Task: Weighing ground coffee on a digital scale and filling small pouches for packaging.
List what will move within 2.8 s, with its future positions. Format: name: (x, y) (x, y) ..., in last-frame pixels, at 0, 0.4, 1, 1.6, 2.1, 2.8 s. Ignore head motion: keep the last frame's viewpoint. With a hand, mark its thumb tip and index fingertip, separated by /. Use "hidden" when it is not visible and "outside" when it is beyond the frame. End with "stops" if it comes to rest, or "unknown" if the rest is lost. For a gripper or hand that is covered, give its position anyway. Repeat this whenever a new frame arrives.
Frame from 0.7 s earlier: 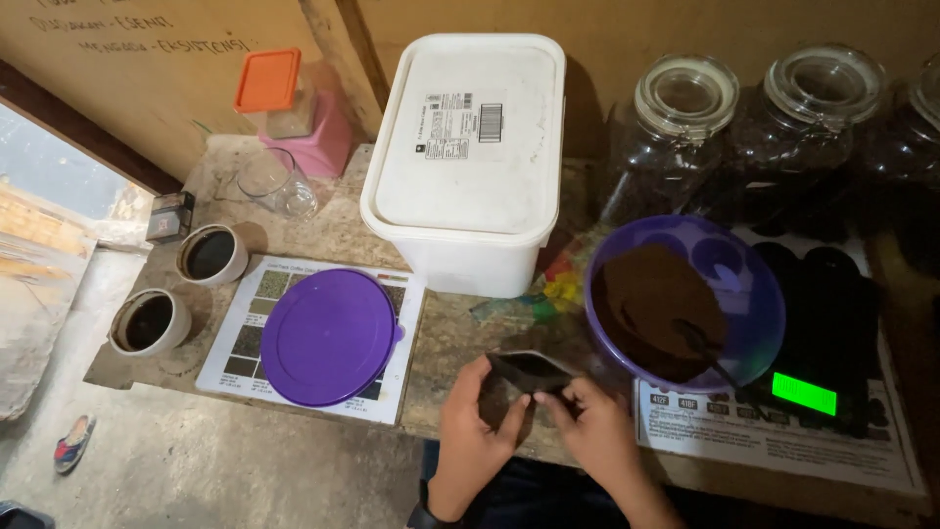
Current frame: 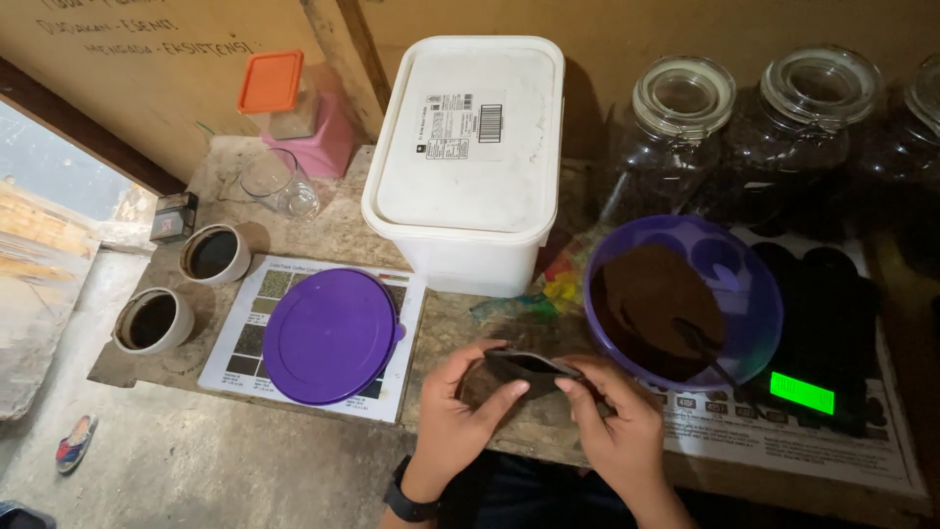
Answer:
small dark coffee pouch: (529, 373) (539, 375) (569, 382) (582, 385) (582, 388) (572, 389)
left hand: (522, 380)/(511, 345) (537, 379)/(530, 357) (568, 380)/(569, 378) (579, 385)/(578, 381) (578, 385)/(574, 386) (564, 385)/(561, 382)
right hand: (566, 383)/(557, 362) (576, 377)/(566, 362) (591, 379)/(573, 381) (599, 391)/(583, 377) (600, 391)/(586, 380) (602, 392)/(586, 387)

